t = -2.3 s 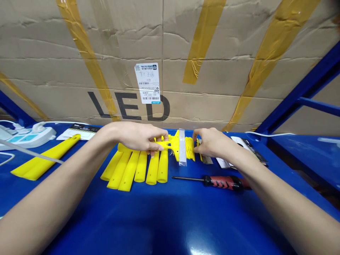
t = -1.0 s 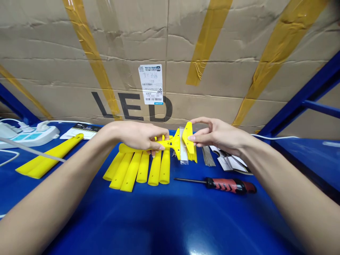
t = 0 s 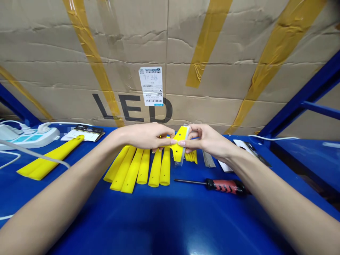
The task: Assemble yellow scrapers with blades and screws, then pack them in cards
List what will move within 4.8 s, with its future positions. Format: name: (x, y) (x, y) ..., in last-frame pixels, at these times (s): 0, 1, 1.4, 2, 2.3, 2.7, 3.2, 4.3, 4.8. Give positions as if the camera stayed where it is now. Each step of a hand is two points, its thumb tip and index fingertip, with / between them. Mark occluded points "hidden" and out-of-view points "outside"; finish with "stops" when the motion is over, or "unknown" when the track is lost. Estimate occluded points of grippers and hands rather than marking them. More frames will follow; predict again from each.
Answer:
yellow scraper handle with blade: (163, 142) (162, 141) (161, 139) (146, 139) (147, 140) (146, 141) (148, 141) (152, 145) (149, 144)
yellow blade clamp plate: (179, 144) (179, 142) (177, 140) (160, 143) (161, 146) (161, 146) (163, 147) (166, 154) (165, 152)
left hand: (177, 143)/(165, 147) (177, 143)/(162, 144) (176, 141)/(159, 143) (159, 144)/(147, 147) (159, 146)/(148, 148) (158, 146)/(147, 149) (162, 148)/(148, 150) (166, 154)/(152, 155) (164, 151)/(152, 155)
right hand: (176, 147)/(181, 140) (178, 141)/(183, 139) (177, 137)/(182, 136) (186, 153)/(184, 156) (184, 155)/(182, 157) (182, 156)/(179, 159) (182, 157)/(180, 159) (177, 142)/(179, 151) (179, 144)/(180, 145)

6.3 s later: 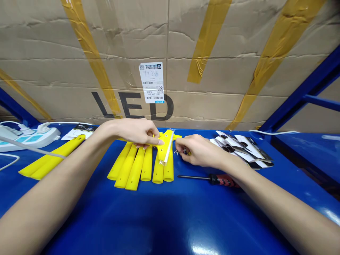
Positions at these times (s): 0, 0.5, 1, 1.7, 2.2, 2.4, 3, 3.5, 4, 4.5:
yellow scraper handle with blade: (150, 140) (151, 139) (151, 141) (152, 137) (161, 139) (164, 138) (169, 141) (169, 141) (164, 134) (149, 139)
yellow blade clamp plate: (165, 146) (168, 143) (169, 140) (169, 134) (181, 138) (185, 137) (189, 140) (189, 140) (183, 132) hidden
left hand: (163, 147)/(148, 148) (166, 146)/(156, 150) (168, 142)/(155, 147) (167, 138)/(158, 144) (181, 141)/(167, 144) (185, 135)/(179, 124) (175, 152)/(192, 146) (172, 146)/(192, 147) (171, 139)/(181, 135) (165, 131)/(170, 123)
right hand: (184, 152)/(183, 152) (177, 144)/(182, 150) (174, 147)/(173, 154) (178, 146)/(172, 145) (178, 134)/(184, 139) (181, 133)/(188, 136) (186, 133)/(191, 139) (185, 136)/(191, 139) (193, 125)/(190, 131) (192, 154)/(188, 158)

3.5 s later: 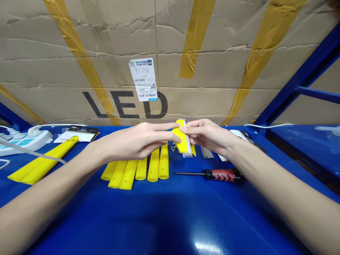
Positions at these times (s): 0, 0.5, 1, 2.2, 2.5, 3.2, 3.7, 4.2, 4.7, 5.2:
yellow scraper handle with blade: (161, 138) (156, 132) (142, 138) (141, 141) (141, 143) (139, 137) (138, 137) (138, 137) (138, 137) (143, 143)
yellow blade clamp plate: (181, 137) (175, 129) hidden hidden hidden hidden hidden hidden hidden hidden
small silver screw: hidden hidden hidden hidden (172, 138) (167, 132) (167, 132) (166, 131) (166, 132) (172, 139)
left hand: (164, 144)/(185, 143) (163, 136)/(174, 132) (157, 128)/(163, 121) (156, 132)/(163, 125) (157, 134)/(164, 126) (153, 128)/(160, 121) (153, 128)/(160, 120) (152, 128)/(157, 120) (153, 128)/(159, 121) (160, 133)/(166, 126)
right hand: (177, 133)/(183, 136) (185, 122)/(184, 128) (187, 151)/(183, 155) (177, 135)/(179, 139) (175, 136)/(179, 135) (183, 150)/(184, 151) (179, 151)/(180, 153) (183, 148)/(180, 149) (184, 156)/(182, 158) (179, 138)/(178, 138)

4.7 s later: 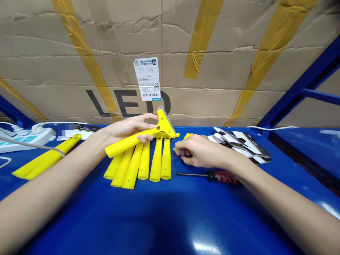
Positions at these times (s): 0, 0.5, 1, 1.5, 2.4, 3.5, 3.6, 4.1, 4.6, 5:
yellow scraper handle with blade: (141, 137) (146, 143) (150, 149) (151, 150) (150, 149) (152, 149) (152, 149) (151, 148) (145, 136) (145, 136)
small silver screw: (169, 132) (175, 139) (182, 145) (183, 146) (184, 147) (188, 147) (188, 147) (187, 145) (171, 129) (171, 129)
left hand: (156, 128)/(162, 121) (164, 133)/(169, 126) (170, 139)/(173, 133) (172, 141)/(174, 134) (173, 141)/(175, 133) (175, 141)/(178, 134) (175, 140)/(177, 134) (173, 138)/(178, 131) (158, 126)/(165, 118) (157, 126)/(165, 118)
right hand: (187, 156)/(185, 159) (183, 139)/(182, 138) (179, 132)/(180, 132) (183, 133)/(179, 131) (177, 136)/(180, 127) (180, 132)/(181, 117) (180, 132)/(182, 117) (178, 127)/(182, 111) (181, 151)/(178, 155) (181, 152)/(181, 157)

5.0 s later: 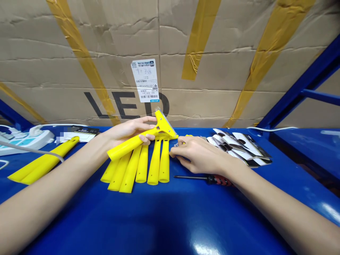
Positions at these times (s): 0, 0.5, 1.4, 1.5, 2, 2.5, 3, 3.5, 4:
yellow scraper handle with blade: (143, 138) (144, 140) (139, 144) (139, 143) (139, 145) (140, 145) (141, 151) (141, 152) (145, 165)
red and black screwdriver: (215, 179) (215, 179) (219, 156) (217, 152) (217, 149) (223, 147) (222, 142) (220, 143) (222, 140)
small silver screw: (169, 131) (171, 132) (168, 133) (167, 133) (169, 133) (170, 132) (170, 137) (170, 139) (174, 141)
left hand: (155, 128)/(163, 120) (157, 129)/(165, 121) (154, 132)/(159, 121) (154, 132)/(159, 121) (155, 133)/(161, 121) (155, 132)/(161, 120) (157, 136)/(162, 125) (158, 138)/(162, 128) (167, 139)/(161, 132)
right hand: (179, 154)/(180, 159) (203, 184)/(203, 171) (218, 161)/(215, 155) (214, 155)/(212, 152) (215, 151)/(213, 147) (221, 149)/(220, 145) (225, 143)/(232, 140) (221, 145)/(228, 142) (234, 127)/(236, 134)

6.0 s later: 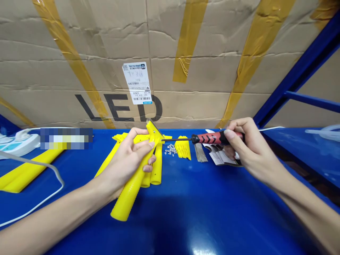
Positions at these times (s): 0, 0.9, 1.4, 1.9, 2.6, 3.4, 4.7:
right hand: (225, 131)/(228, 132) (218, 139)/(219, 134) (223, 134)/(225, 134) (220, 139)/(220, 133) (221, 140)/(222, 133) (221, 138)/(225, 135) (220, 137)/(221, 135)

